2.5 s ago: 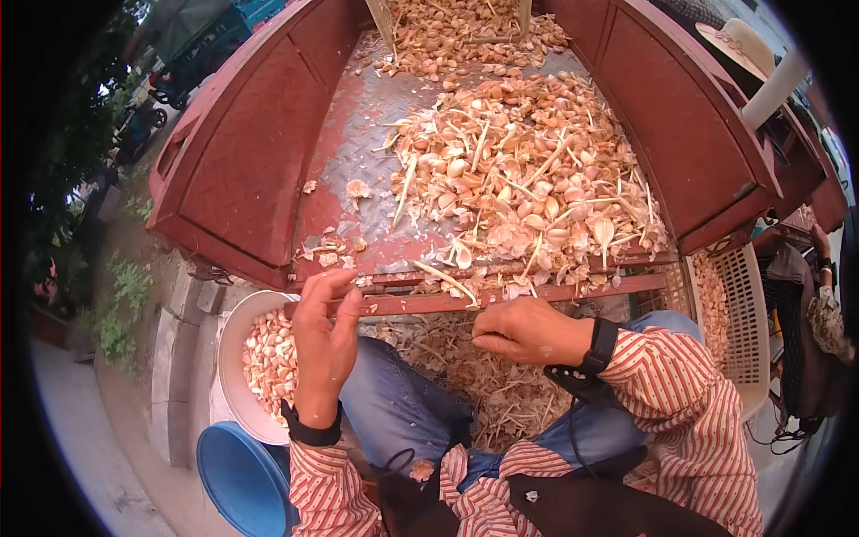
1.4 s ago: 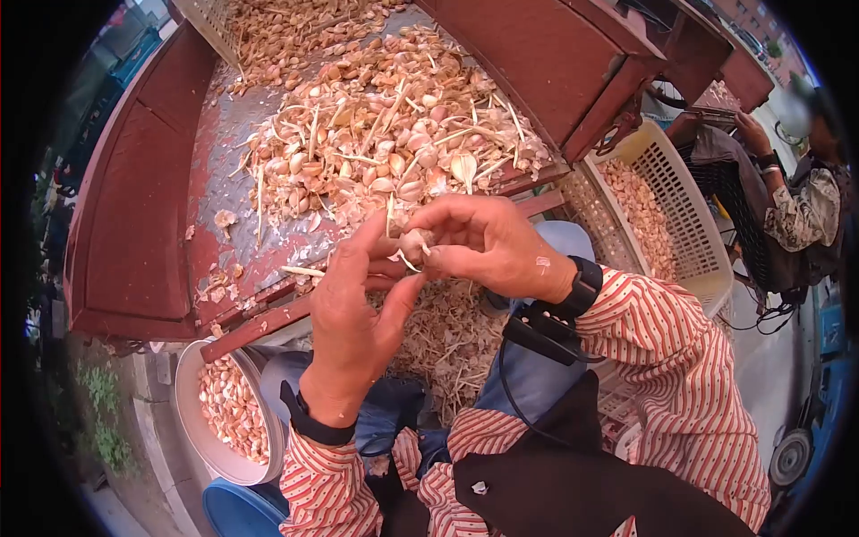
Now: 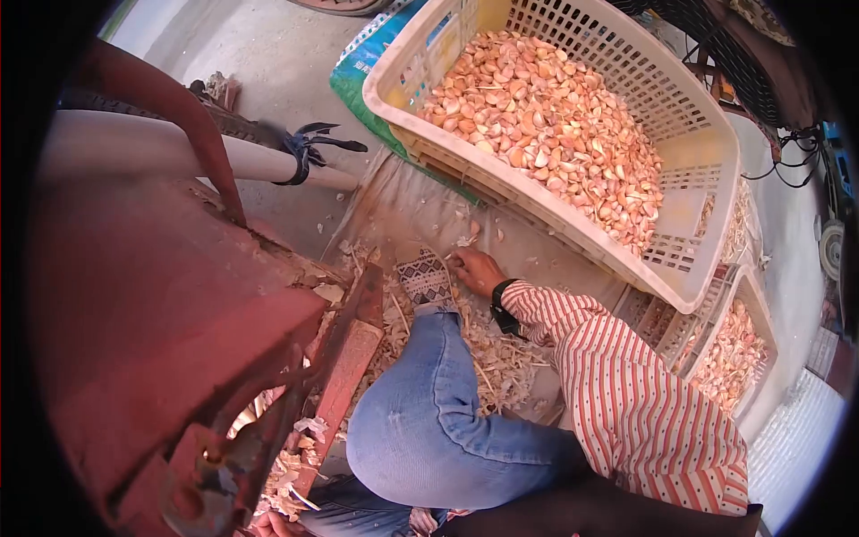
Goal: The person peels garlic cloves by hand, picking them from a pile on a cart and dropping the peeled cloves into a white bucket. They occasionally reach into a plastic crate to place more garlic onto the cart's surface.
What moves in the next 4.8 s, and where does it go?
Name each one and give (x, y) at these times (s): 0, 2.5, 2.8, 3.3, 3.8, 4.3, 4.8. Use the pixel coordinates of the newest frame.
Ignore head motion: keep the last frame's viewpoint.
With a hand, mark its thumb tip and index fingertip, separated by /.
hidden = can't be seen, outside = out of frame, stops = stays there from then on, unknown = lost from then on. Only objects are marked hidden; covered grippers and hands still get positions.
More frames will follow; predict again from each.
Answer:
left hand: (273, 513)/(272, 502) (282, 518)/(268, 503) (280, 518)/(274, 512) (280, 514)/(269, 499) (278, 518)/(278, 512) outside outside
right hand: (459, 271)/(456, 258) (464, 264)/(463, 251) (617, 163)/(622, 143) (466, 249)/(463, 239) (625, 180)/(625, 165) (522, 357)/(524, 349) (552, 307)/(553, 295)

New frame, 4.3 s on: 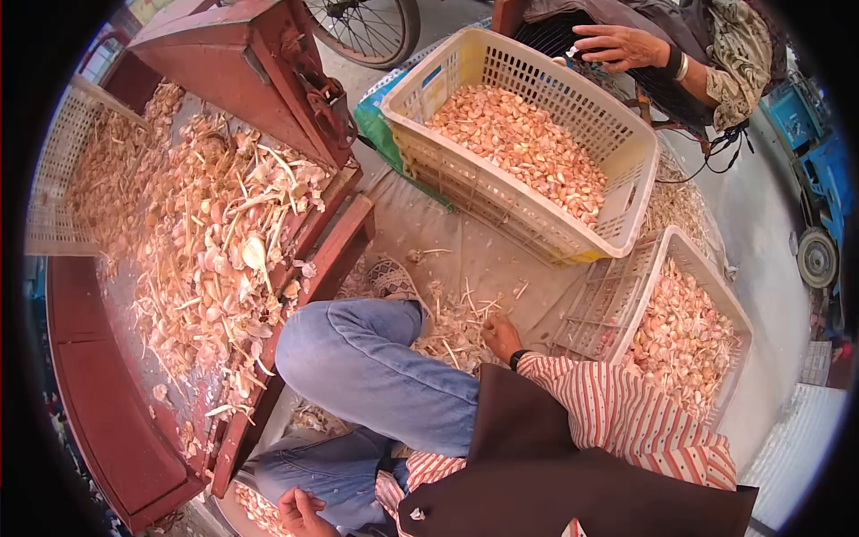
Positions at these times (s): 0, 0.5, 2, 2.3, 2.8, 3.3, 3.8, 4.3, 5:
garlic bulb remnant with stem: (416, 255) (416, 255) (416, 255) (416, 255) (417, 256) (418, 257) (205, 407) (231, 370) (233, 362)
left hand: (298, 489)/(302, 489) (308, 467)/(313, 472) (321, 469)/(320, 468) (324, 464)/(325, 464) (315, 460)/(313, 458) (272, 454)/(272, 448) (177, 401)/(183, 378) (208, 370)/(211, 348) (222, 356)/(222, 347)
right hand: (484, 327)/(485, 320) (513, 294)/(513, 284) (451, 288)/(452, 286) (516, 156)/(503, 147) (407, 259)/(407, 248) (413, 265)/(412, 253) (211, 428)/(193, 417) (205, 349)/(212, 355) (204, 352)/(207, 354)

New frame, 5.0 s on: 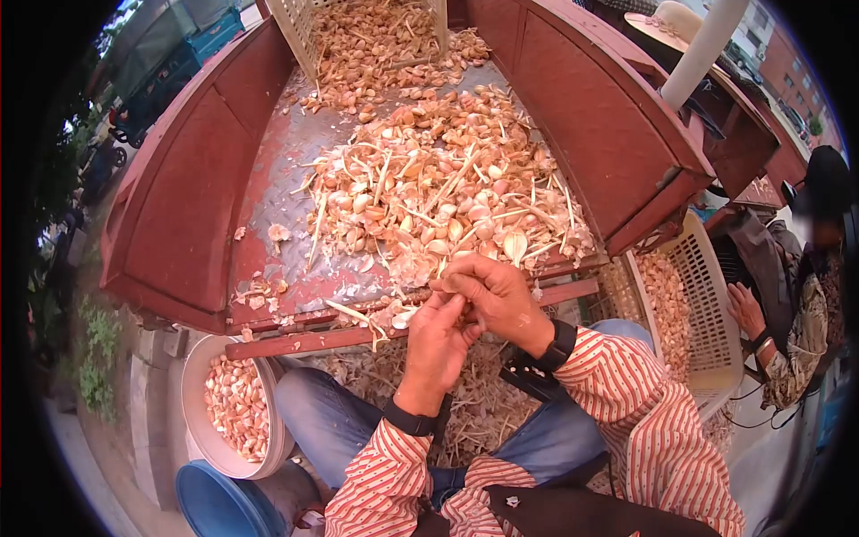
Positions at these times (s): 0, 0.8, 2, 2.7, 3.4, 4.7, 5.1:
garlic bulb remnant with stem: (459, 303) (437, 347) (443, 327) (470, 322) (452, 332) (457, 338) (473, 338)
left hand: (456, 291)/(463, 285) (423, 315)/(451, 296) (425, 313)/(446, 303) (457, 295)/(478, 316) (428, 313)/(465, 299) (447, 330)/(458, 327) (467, 329)/(471, 325)
right hand: (453, 274)/(445, 276) (450, 346)/(441, 332) (445, 322)/(443, 316) (474, 314)/(478, 302) (479, 323)/(475, 308) (469, 345)/(471, 335) (482, 332)/(485, 328)

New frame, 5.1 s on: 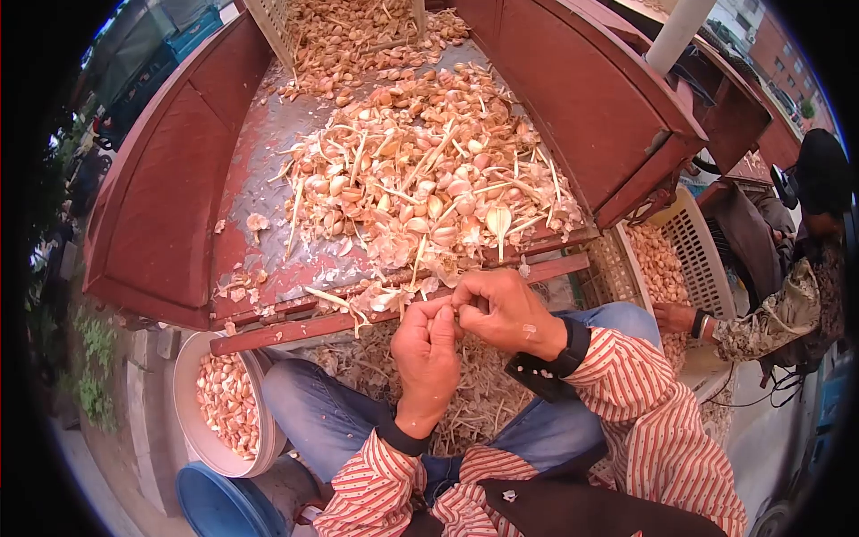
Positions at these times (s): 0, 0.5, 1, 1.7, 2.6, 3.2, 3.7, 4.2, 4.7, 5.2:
pointed garlic clove: hidden hidden hidden hidden hidden (341, 260) (380, 297) (412, 318) (397, 319) (353, 360)
left hand: (448, 309)/(453, 305) (426, 327)/(431, 309) (443, 324)/(448, 300) (214, 400)/(199, 383) (367, 256)/(364, 237) (328, 263)/(338, 238) (383, 309)/(375, 269) (413, 329)/(414, 296) (382, 320)/(386, 297) (339, 364)/(348, 348)
right hand: (465, 311)/(468, 307) (443, 340)/(445, 324) (468, 327)/(466, 330) (424, 349)/(414, 333) (423, 305)/(423, 296) (365, 282)/(363, 260) (395, 306)/(387, 295) (425, 313)/(415, 314) (412, 313)/(409, 326) outside

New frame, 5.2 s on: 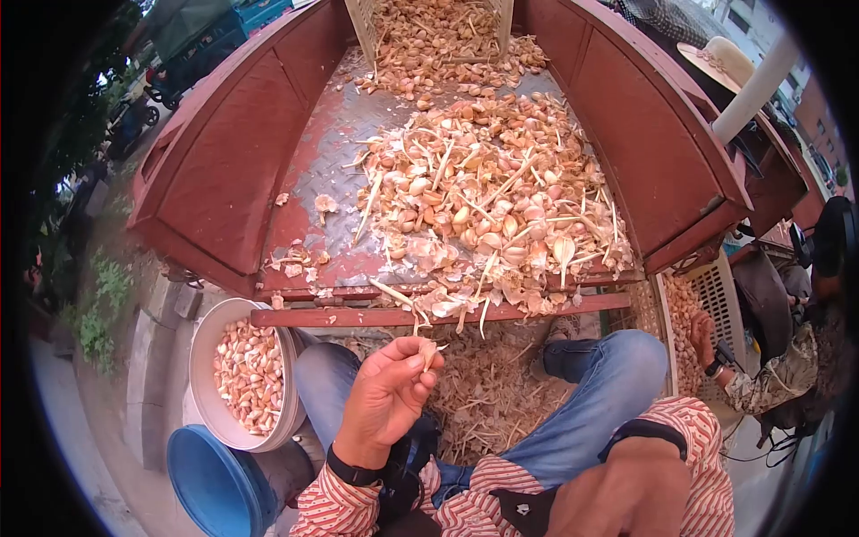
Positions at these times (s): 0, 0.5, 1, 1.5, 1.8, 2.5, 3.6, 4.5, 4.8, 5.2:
pointed garlic clove: (428, 354) (355, 415) (214, 468) (203, 487) (218, 485) (282, 473) hidden hidden hidden hidden
curved garlic clove with skin: hidden hidden hidden hidden hidden (436, 265) (504, 302) (473, 275) (475, 330) hidden
left hand: (414, 357)/(425, 342) (343, 420)/(354, 403) (208, 472)/(209, 454) (195, 490)/(191, 476) outside (279, 475)/(262, 473) (470, 338)/(461, 302) (477, 268)/(494, 265) (466, 310)/(483, 291) (423, 352)/(452, 357)

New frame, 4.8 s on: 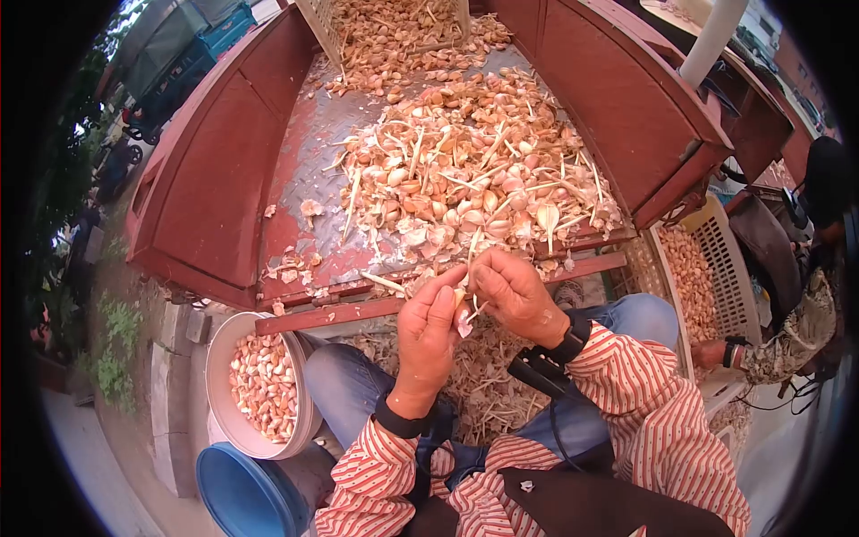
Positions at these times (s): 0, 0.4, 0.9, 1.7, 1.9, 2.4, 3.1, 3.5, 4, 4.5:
garlic clove with papery husk: hidden hidden hidden (437, 254) (434, 266) (424, 287) (431, 307) (352, 372) hidden hidden
clump of papery garlic skins: hidden hidden hidden hidden hidden hidden hidden (416, 292) (399, 311) (443, 351)
left hand: (449, 287)/(465, 267) (418, 335)/(447, 336) (231, 464)/(235, 464) (435, 262)/(447, 267) (446, 281)/(445, 279) (413, 297)/(418, 293) (433, 307)/(426, 299) (339, 361)/(343, 355) outside (370, 313)/(367, 295)
right hand: (478, 272)/(475, 285) (436, 370)/(424, 345) (439, 236)/(434, 225) (453, 258)/(456, 259) (450, 266)/(453, 265) (462, 259)/(447, 265) (447, 309)/(445, 295) (456, 309)/(459, 303) (419, 312)/(397, 289) (468, 364)/(457, 345)

